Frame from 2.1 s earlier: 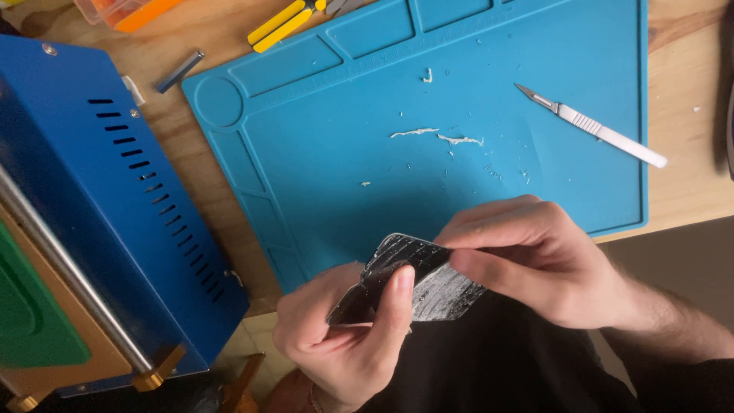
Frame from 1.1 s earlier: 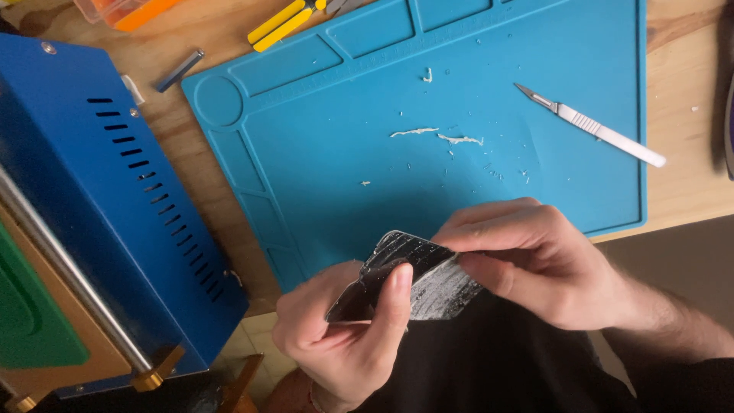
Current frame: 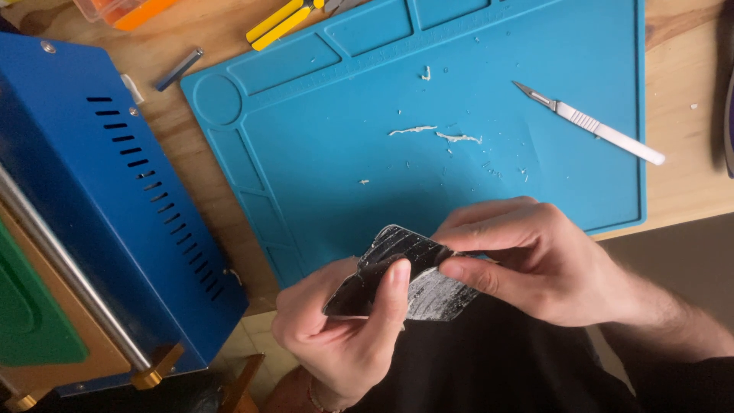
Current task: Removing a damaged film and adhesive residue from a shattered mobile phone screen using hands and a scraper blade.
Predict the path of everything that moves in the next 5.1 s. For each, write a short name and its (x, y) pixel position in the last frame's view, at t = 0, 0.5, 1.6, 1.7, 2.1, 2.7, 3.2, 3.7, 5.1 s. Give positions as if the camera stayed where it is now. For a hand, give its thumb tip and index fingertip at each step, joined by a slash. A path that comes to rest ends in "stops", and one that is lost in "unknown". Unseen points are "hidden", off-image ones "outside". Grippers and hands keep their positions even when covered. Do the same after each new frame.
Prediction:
shattered phone screen with adhesive residue: (408, 275) (410, 275) (414, 259) (415, 252) (399, 199) (389, 180) (393, 184) (397, 189) (410, 177)
left hand: (397, 263)/(380, 279) (400, 263)/(381, 293) (399, 233)/(384, 270) (398, 220)/(376, 264) (389, 154)/(370, 191) (374, 128)/(339, 178) (377, 132)/(332, 185) (377, 140)/(336, 190) (404, 134)/(376, 182)
right hand: (447, 271)/(414, 262) (446, 266)/(416, 258) (417, 270)/(468, 282) (423, 264)/(475, 272) (393, 213)/(440, 227) (419, 207)/(425, 210) (433, 194)/(460, 207) (448, 198)/(462, 210) (404, 205)/(402, 202)

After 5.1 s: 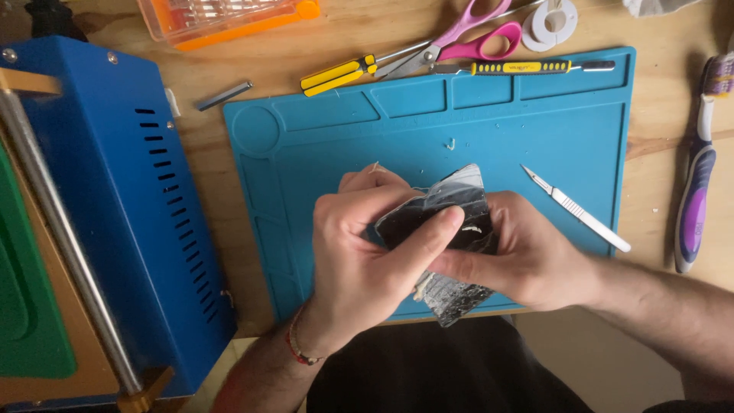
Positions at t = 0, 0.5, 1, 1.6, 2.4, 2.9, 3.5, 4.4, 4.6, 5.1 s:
shattered phone screen with adhesive residue: (445, 241) (445, 242) (446, 239) (453, 246) (440, 224) (427, 245) (436, 269) (432, 273) (437, 286) (438, 273)
left hand: (457, 211)/(418, 242) (457, 212)/(425, 237) (456, 209)/(434, 224) (460, 210)/(428, 229) (381, 248)/(346, 200) (455, 302)/(394, 340) (486, 320)/(438, 359) (483, 327)/(478, 309) (493, 335)/(484, 318) (495, 343)/(487, 292)
right hand: (431, 262)/(425, 256) (428, 269)/(418, 255) (421, 276)/(421, 258) (427, 297)/(428, 265) (489, 213)/(489, 184) (595, 243)/(507, 183) (481, 279)/(486, 313) (471, 294)/(478, 303) (486, 292)/(496, 312) (473, 303)/(472, 277)

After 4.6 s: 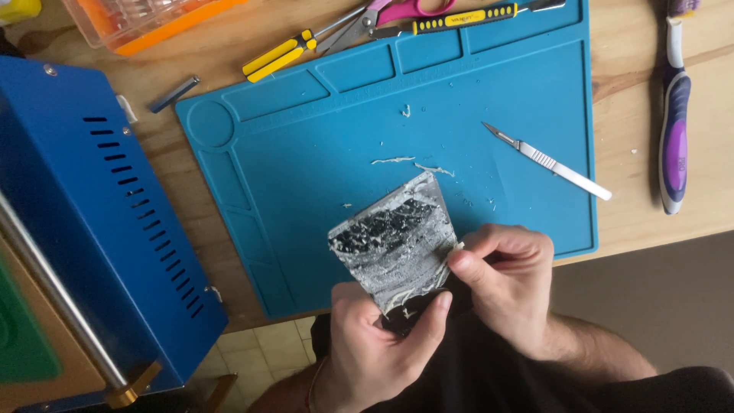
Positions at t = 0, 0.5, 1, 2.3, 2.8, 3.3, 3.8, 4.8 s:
shattered phone screen with adhesive residue: (399, 255) (399, 241) (404, 263) (407, 257) (408, 258) (416, 253) stops
left hand: (450, 295)/(445, 280) (448, 301)/(441, 253) (452, 302)/(455, 281) (448, 296)/(446, 273) (446, 301)/(449, 269) (451, 310)/(446, 287) (452, 306)/(453, 287) (439, 294)/(448, 265)
right hand: (450, 255)/(466, 275) (442, 268)/(440, 242) (491, 250)/(471, 275) (453, 234)/(466, 273) (442, 248)/(458, 278) (439, 310)/(422, 276) (441, 274)/(451, 272) (418, 294)/(426, 271)

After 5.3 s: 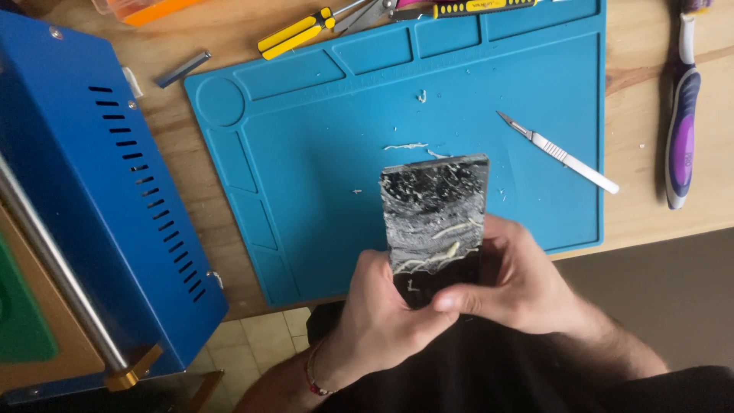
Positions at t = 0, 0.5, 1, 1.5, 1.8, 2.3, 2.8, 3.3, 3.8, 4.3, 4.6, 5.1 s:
shattered phone screen with adhesive residue: (435, 235) (432, 228) (439, 227) (438, 226) (424, 218) (433, 227) (400, 233) (424, 240) (403, 238) (405, 234) (406, 233) (447, 245)
left hand: (464, 289)/(467, 252) (466, 279)/(462, 252) (462, 282)/(451, 284) (454, 273)/(463, 246) (457, 263)/(454, 249) (462, 275)/(455, 285) (431, 272)/(430, 246) (450, 285)/(450, 247) (435, 281)/(437, 261) (441, 279)/(439, 265) (441, 279)/(440, 254) (454, 305)/(441, 301)
right hand: (437, 307)/(417, 245) (459, 268)/(432, 228) (430, 242)/(437, 233) (417, 254)/(437, 231) (452, 264)/(427, 229) (451, 227)/(474, 259) (534, 217)/(518, 224) (473, 246)/(476, 229) (456, 255)/(472, 246) (475, 306)/(528, 318) (512, 257)/(507, 232) (412, 292)/(413, 268)

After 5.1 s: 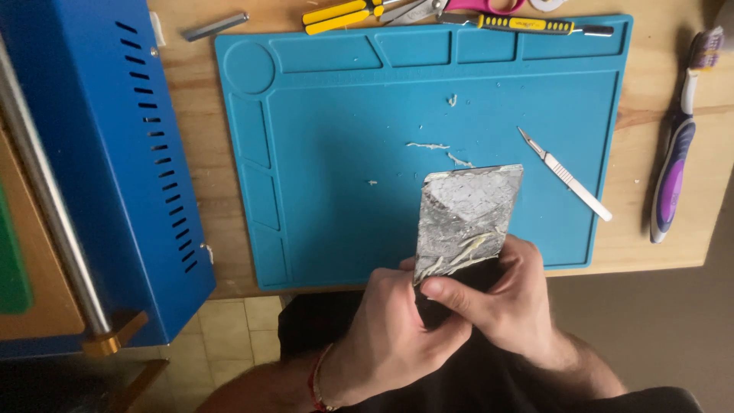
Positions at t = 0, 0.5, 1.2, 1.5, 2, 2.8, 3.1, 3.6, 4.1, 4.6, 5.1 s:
shattered phone screen with adhesive residue: (461, 247) (468, 248) (465, 229) (450, 231) (468, 223) (469, 231) (481, 230) (472, 228) stops
left hand: (461, 306)/(448, 301) (436, 309)/(475, 259) (418, 238)/(414, 232) (444, 256)/(424, 210) (452, 269)/(445, 232) (429, 256)/(408, 232) (374, 218)/(411, 179) (453, 239)/(422, 258) (458, 255)/(454, 245) (443, 237)/(416, 270) (434, 242)/(425, 263)
right hand: (425, 287)/(423, 266) (482, 258)/(457, 243) (456, 265)/(449, 232) (455, 260)/(443, 235) (464, 251)/(458, 230) (467, 259)/(455, 233) (479, 257)/(468, 229) (463, 258)/(454, 235) (471, 257)/(458, 234) (462, 259)/(452, 233) (463, 260)/(454, 231)

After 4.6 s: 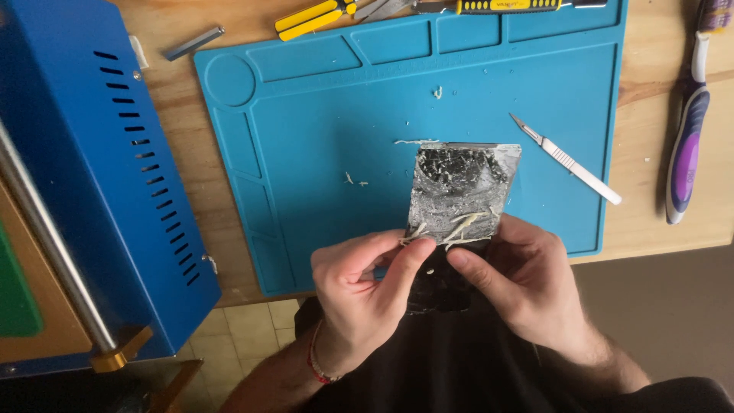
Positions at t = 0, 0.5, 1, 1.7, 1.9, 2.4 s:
shattered phone screen with adhesive residue: (456, 227) (462, 227) (448, 236) (438, 229) (429, 229) (431, 245)
left hand: (427, 238)/(404, 272) (419, 243)/(414, 265) (456, 263)/(443, 224) (435, 252)/(424, 231) (427, 241)/(404, 263) (346, 231)/(442, 223)
right hand: (454, 257)/(444, 230) (456, 258)/(447, 227) (460, 258)/(440, 235) (440, 265)/(428, 249) (436, 268)/(433, 267) (443, 281)/(421, 254)

